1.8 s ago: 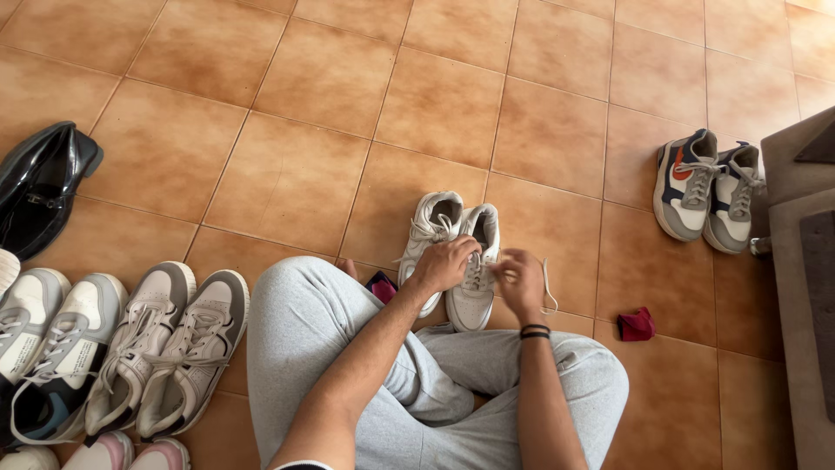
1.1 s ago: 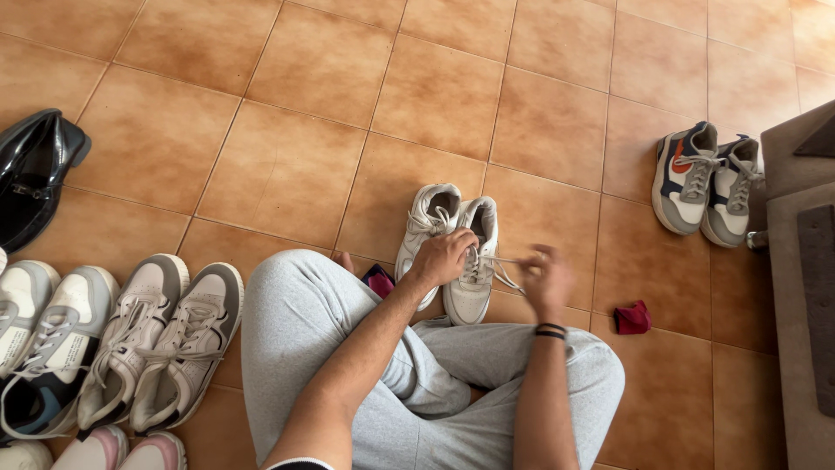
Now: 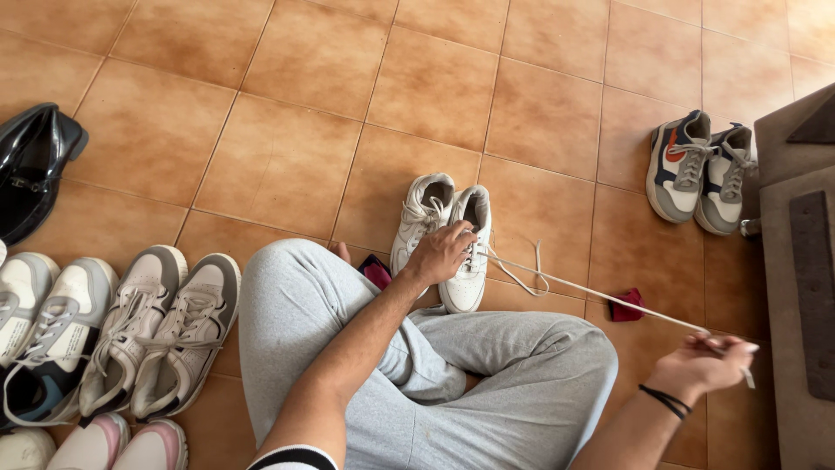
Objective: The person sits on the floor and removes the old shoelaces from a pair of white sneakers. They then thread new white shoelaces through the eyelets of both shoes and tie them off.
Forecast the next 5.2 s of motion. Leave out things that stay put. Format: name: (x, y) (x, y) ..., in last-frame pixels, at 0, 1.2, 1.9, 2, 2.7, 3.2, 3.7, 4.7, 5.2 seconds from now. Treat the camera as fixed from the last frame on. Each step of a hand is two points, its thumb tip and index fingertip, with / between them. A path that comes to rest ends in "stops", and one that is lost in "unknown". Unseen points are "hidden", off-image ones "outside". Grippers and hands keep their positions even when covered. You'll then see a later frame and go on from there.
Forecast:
white shoelace: (548, 277) (539, 285) (539, 283) (539, 284) (473, 250) (470, 251) (464, 250) (449, 254) (440, 251)
left hand: (465, 256)/(473, 238) (470, 253)/(470, 249) (466, 255)/(464, 247) (461, 253)/(460, 253) (466, 249)/(460, 256) (461, 254)/(457, 256) (456, 251)/(448, 253) (421, 255)/(421, 261) (404, 243)/(401, 258)
right hand: (755, 351)/(730, 346) (487, 252)/(482, 238) (489, 249)/(481, 235) (489, 249)/(482, 237) stops

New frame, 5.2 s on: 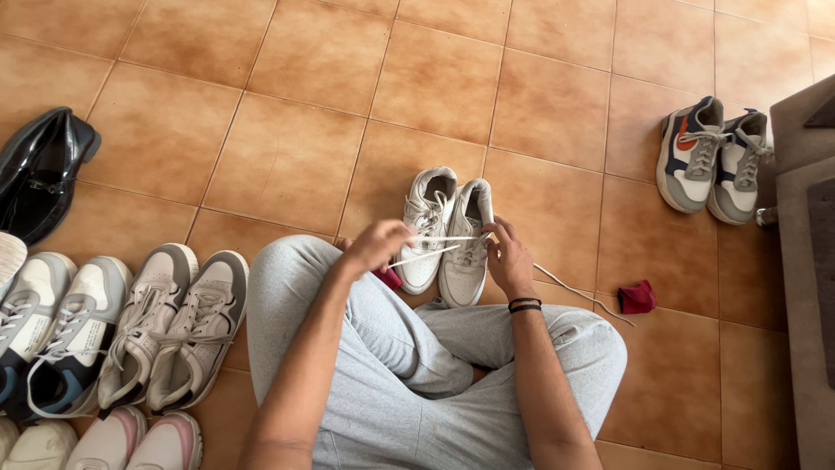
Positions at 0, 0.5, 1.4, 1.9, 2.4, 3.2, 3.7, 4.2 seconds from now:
white shoelace: (445, 242) (436, 241) (457, 244) (473, 251) (472, 248) (469, 248) stops
left hand: (408, 234)/(407, 248) (334, 188)/(344, 207) (410, 212)/(415, 206) (470, 253)/(476, 245) (472, 247)/(470, 247) (468, 244)/(461, 248) (468, 245)/(464, 250) (459, 243)/(458, 247)

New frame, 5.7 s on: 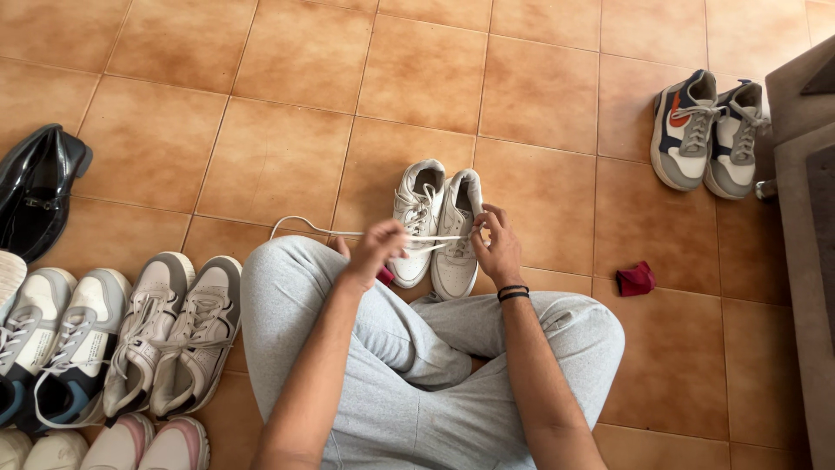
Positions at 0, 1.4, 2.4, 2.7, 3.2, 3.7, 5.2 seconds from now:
white shoelace: (431, 240) (359, 233) (353, 233) (353, 234) (354, 234) (359, 234) (472, 245)
left hand: (405, 237)/(403, 243) (202, 176)/(228, 186) (441, 240)/(469, 219) (441, 239)/(465, 219) (440, 238)/(464, 218) (442, 236)/(468, 213) (447, 238)/(471, 212)
right hand: (475, 230)/(476, 222) (472, 234)/(468, 227) (467, 246)/(466, 239) (477, 254)/(476, 248) (468, 245)/(474, 242) (468, 244)/(473, 241) (496, 251)/(506, 248)

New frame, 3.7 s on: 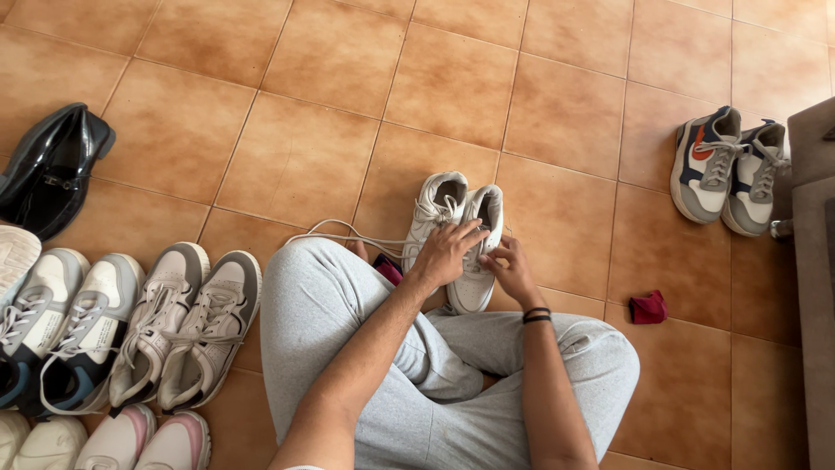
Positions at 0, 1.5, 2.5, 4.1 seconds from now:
white shoelace: (373, 242) (487, 262) (477, 257) (493, 262)
right hand: (482, 260)/(486, 258) (509, 270)/(519, 268) (478, 256)/(491, 254) (520, 265)/(532, 267)

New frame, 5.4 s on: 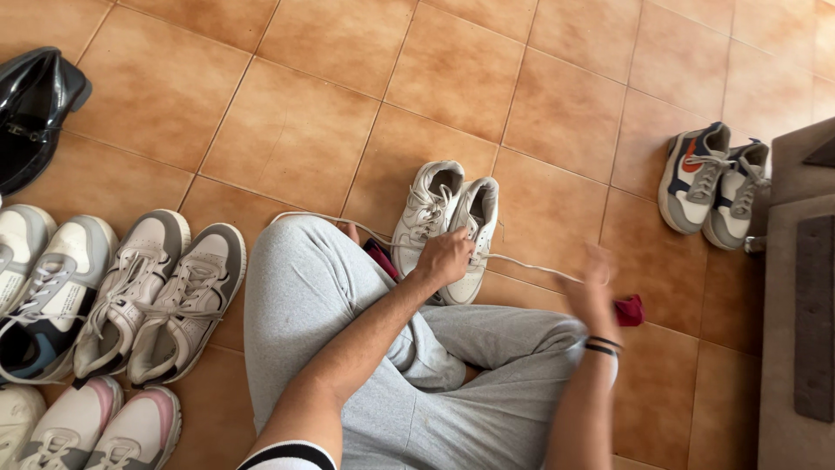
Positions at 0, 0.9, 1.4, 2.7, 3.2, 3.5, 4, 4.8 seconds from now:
white shoelace: (493, 256) (470, 258) (466, 257) (463, 253) (464, 250) (458, 242) (451, 247) (442, 253)
left hand: (463, 252)/(466, 253) (472, 257)/(466, 255) (463, 253)/(455, 253) (461, 252)/(451, 254) (457, 246)/(446, 255) (454, 227)/(452, 237) (436, 233)/(436, 239) (424, 243)/(416, 241)
right hand: (560, 273)/(588, 244) (486, 248)/(495, 235) (483, 248)/(492, 235) (479, 249)/(494, 221) stops

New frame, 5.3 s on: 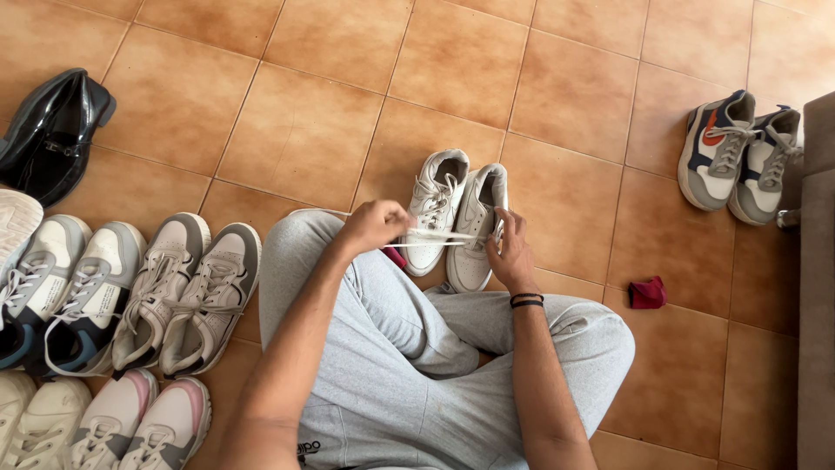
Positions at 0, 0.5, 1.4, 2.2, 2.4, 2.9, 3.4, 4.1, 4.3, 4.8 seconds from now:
white shoelace: (433, 239) (418, 230) (351, 225) (357, 218) (357, 218) (358, 217) (365, 219) (372, 218) (495, 246) (499, 245)
left hand: (403, 221)/(400, 225) (372, 202)/(371, 212) (165, 156)/(178, 161) (447, 204)/(470, 187) (463, 229)/(487, 210) (463, 233)/(483, 226) (462, 231)/(476, 231) stops
right hand: (490, 238)/(499, 208) (490, 238)/(498, 208) (489, 237)/(492, 222) (492, 247)/(488, 239) (489, 252)/(485, 241) (485, 249)/(481, 241) (488, 251)/(495, 245) (497, 244)/(502, 244) (531, 242)/(533, 249) (547, 236)/(547, 246)

